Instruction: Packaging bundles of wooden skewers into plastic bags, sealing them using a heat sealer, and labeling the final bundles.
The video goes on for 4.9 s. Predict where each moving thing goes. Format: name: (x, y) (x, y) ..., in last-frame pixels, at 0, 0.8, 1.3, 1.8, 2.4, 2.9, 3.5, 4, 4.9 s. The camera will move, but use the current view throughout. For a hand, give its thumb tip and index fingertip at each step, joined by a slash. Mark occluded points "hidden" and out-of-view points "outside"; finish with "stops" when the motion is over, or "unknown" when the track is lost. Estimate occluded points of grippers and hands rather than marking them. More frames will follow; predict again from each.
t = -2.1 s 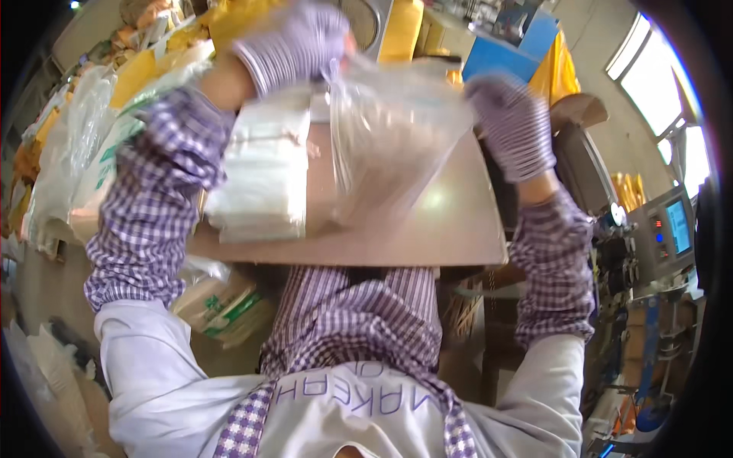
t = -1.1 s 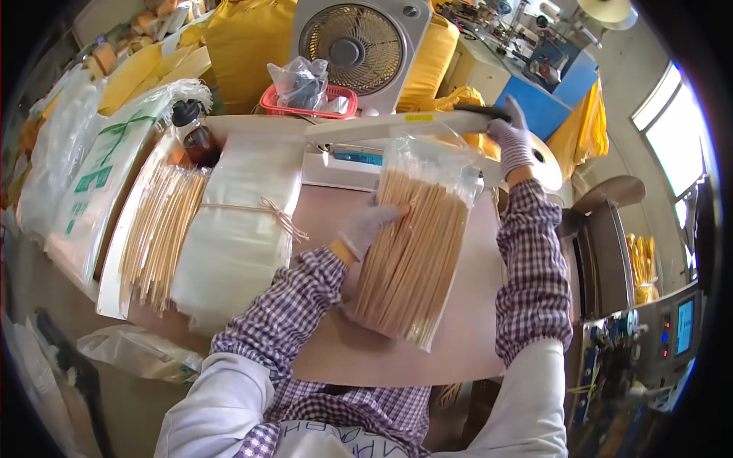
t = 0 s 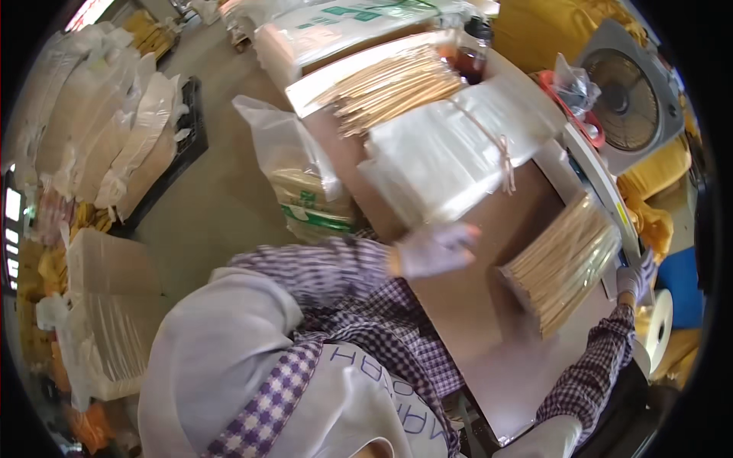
clear bag of wooden skewers: (561, 263) (497, 269) (262, 100) (251, 185) hidden hidden hidden hidden hidden
white heat sealer with lever arm: (607, 195) (623, 223) stops
large plastic sack with green print: (295, 172) (284, 184) (287, 194) (276, 192) (280, 192) (232, 179) stops
bundle of wooden skewers: hidden hidden hidden hidden hidden (537, 432) (555, 436) (408, 409) (330, 370)
left hand: (467, 256)/(470, 229) (251, 145)/(259, 119) (242, 159)/(252, 139) (224, 170)/(234, 150) (231, 125)/(228, 103) (491, 439)/(513, 431) (570, 457)/(582, 423) (343, 433)/(399, 428) (352, 289)/(362, 293)
right hand: (631, 269)/(652, 245) (531, 279)/(526, 273) (308, 113)/(312, 105) (285, 197)/(298, 186) (412, 305)/(426, 286) (544, 433)/(564, 445) (584, 441)/(584, 418) (322, 457)/outside (325, 343)/(334, 331)

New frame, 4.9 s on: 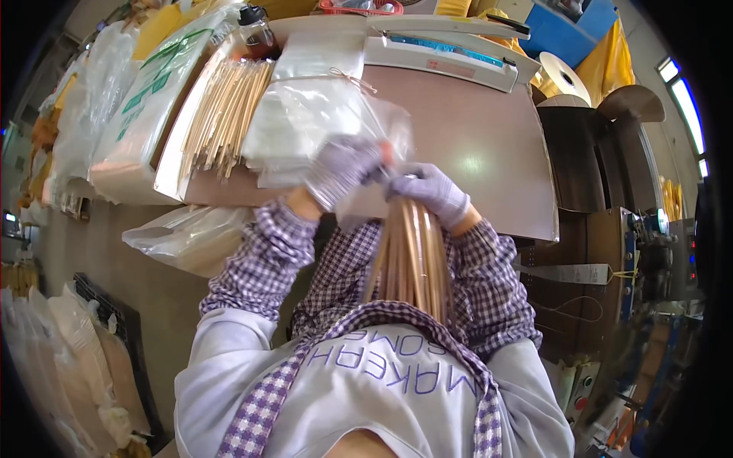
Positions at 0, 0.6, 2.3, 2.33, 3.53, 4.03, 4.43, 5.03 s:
bundle of wooden skewers: (410, 246) (419, 253) (411, 150) stops
clear plastic bag: (361, 149) (327, 155) (430, 146) (430, 143) (423, 152) (424, 173) (419, 172) (428, 146)
left hand: (374, 138)/(377, 146) (297, 142)/(299, 150) (407, 210)/(416, 204) (408, 210)/(416, 204) (409, 207)/(418, 204) (422, 209)/(428, 202) (414, 214)/(422, 208) (407, 213)/(416, 208)
right hand: (396, 185)/(388, 189) (424, 188)/(417, 193) (536, 168)/(555, 167) (535, 168)/(555, 167) (526, 165)/(544, 160) (533, 162)/(548, 159) (530, 167)/(544, 167) (523, 170)/(530, 176)

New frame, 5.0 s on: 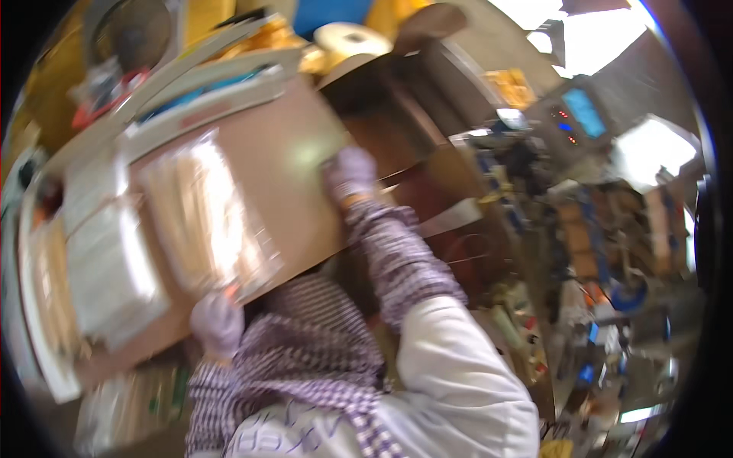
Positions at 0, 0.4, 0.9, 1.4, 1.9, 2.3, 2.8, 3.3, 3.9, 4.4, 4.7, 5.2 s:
clear plastic bag: (208, 218) (209, 213) (210, 214) (209, 213) (211, 213) (211, 213) (211, 213) (196, 195) stops
bundle of wooden skewers: (389, 135) (389, 135) (389, 135) (389, 135) (389, 135) (389, 135) (389, 135) (389, 135) (366, 137) (354, 114) (375, 75) (321, 319)
left hand: (229, 299)/(232, 290) (230, 295)/(232, 287) (230, 295)/(231, 287) (231, 294)/(232, 286) (231, 295)/(232, 286) (231, 294)/(233, 288) (230, 295)/(231, 287) (242, 307)/(229, 290) (352, 144)/(330, 118) (365, 108)/(329, 95) (375, 130)/(334, 71) (318, 273)/(340, 255)
right hand: (330, 161)/(342, 162) (329, 158)/(342, 151) (328, 159)/(342, 151) (328, 159)/(342, 152) (327, 160)/(346, 133) (324, 157)/(348, 137) (325, 157)/(346, 149) (324, 156)/(347, 138) (377, 129)/(404, 121) (356, 101)/(344, 102) (367, 121)/(396, 56) (332, 253)/(298, 207)

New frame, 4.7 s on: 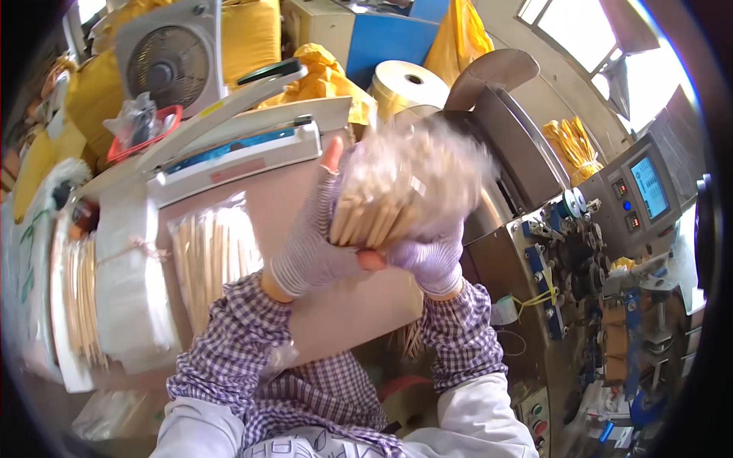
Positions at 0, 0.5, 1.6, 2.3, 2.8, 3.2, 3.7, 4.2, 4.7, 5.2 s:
white heat sealer with lever arm: (223, 109) (223, 109) (223, 109) (223, 109) (223, 109) (223, 109) (209, 104) (229, 132) (217, 131) (212, 137)
large plastic sack with green print: (117, 414) (117, 414) (117, 414) (117, 414) (117, 414) (117, 414) (117, 414) (117, 414) (117, 414) (145, 425)
clear plastic bag: (218, 266) (218, 266) (272, 372) (236, 255) (215, 241) (234, 235) (275, 211) (275, 214) (271, 198) (263, 204)
bundle of wooden skewers: (401, 195) outside (245, 426) hidden hidden hidden hidden hidden hidden hidden
left hand: (396, 259)/(364, 162) (311, 394)/(345, 366) (285, 456)/(282, 447) (135, 266)/(134, 259) (44, 251)/(55, 235) (187, 308)/(157, 240) (229, 184)/(237, 187) (224, 181)/(231, 183) (222, 250)/(217, 247) (82, 421)/(86, 432)
right hand: (383, 257)/(439, 151) (321, 389)/(299, 334) (305, 447)/(307, 411) (248, 243)/(251, 238) (208, 188)/(190, 171) (215, 132)/(212, 128) (297, 54)/(300, 25) (299, 138)/(295, 93) (301, 129)/(295, 89) (292, 137)/(300, 96)

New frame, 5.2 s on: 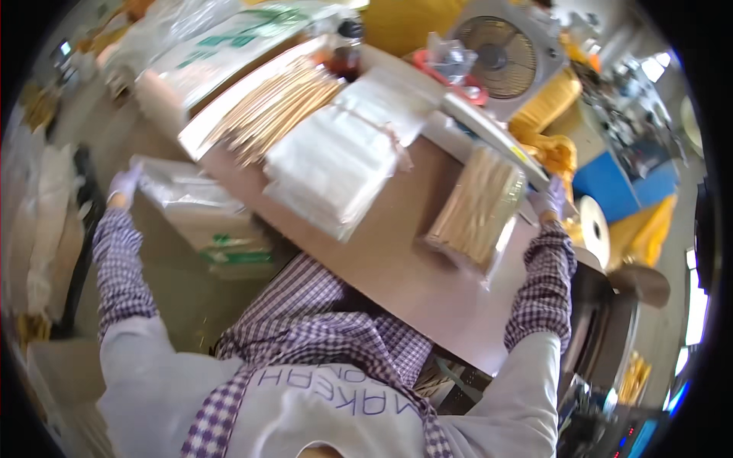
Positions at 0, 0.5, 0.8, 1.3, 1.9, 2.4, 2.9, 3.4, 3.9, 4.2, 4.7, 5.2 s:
white heat sealer with lever arm: (498, 140) (528, 142) stops
large plastic sack with green print: (206, 218) (230, 204) (210, 227) (220, 226) (211, 228) (209, 220) (216, 211) (217, 200) (210, 193) stops
clear plastic bag: (478, 212) (419, 242) (270, 144) (249, 165) (197, 211) (204, 208) (213, 205) hidden hidden hidden hidden hidden
bundle of wooden skewers: hidden hidden hidden hidden hidden hidden hidden hidden (555, 336) (528, 330) (593, 276) (394, 331)
left hand: (160, 153)/(147, 161) (174, 167)/(178, 175) (167, 176)/(173, 190) (167, 192)/(172, 212) (155, 194)/(161, 210) (142, 178)/(150, 186) (188, 226)/(175, 213) (251, 216)/(237, 188) (506, 306)/(516, 284) (542, 299)/(542, 268) (565, 312)/(578, 280) (394, 311)/(418, 312)
right hand: (537, 201)/(563, 184) (444, 236)/(437, 231) (302, 145)/(298, 145) (272, 171)/(277, 167) (215, 202)/(217, 193) (245, 172)/(260, 164) (444, 295)/(448, 286) (479, 342)/(481, 333) (549, 282)/(564, 287) (551, 331)/(557, 339) (574, 302)/(599, 272) (416, 305)/(451, 259)

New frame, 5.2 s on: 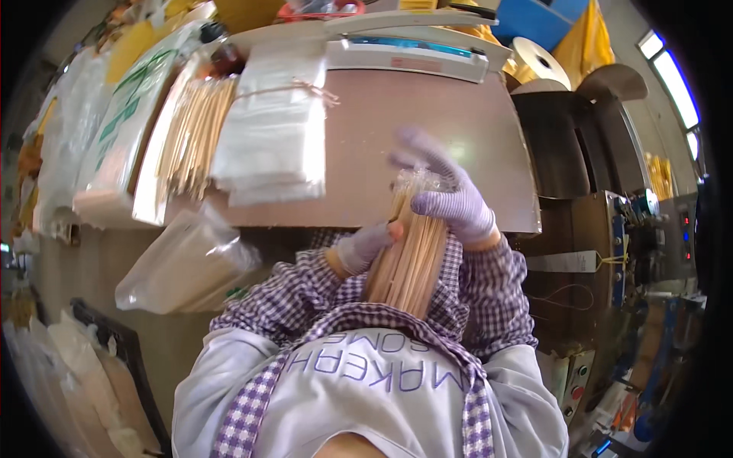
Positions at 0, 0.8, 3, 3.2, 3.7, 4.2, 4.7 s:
bundle of wooden skewers: (410, 246) (358, 250) (373, 158) (362, 136) (371, 146) (372, 151) (399, 158)
clear plastic bag: hidden (279, 144) (375, 156) (366, 139) (367, 156) (372, 159) (395, 164)
left hand: (399, 230)/(423, 218) (316, 154)/(321, 165) (391, 202)/(394, 202) (375, 192)/(375, 194) (344, 180)/(349, 186) (366, 159)/(375, 161) (407, 130)/(402, 110)
right hand: (411, 209)/(411, 149) (332, 193)/(333, 197) (389, 266)/(381, 258) (372, 215)/(370, 210) (444, 176)/(440, 174) (492, 171)/(498, 164) (504, 170)/(505, 167)

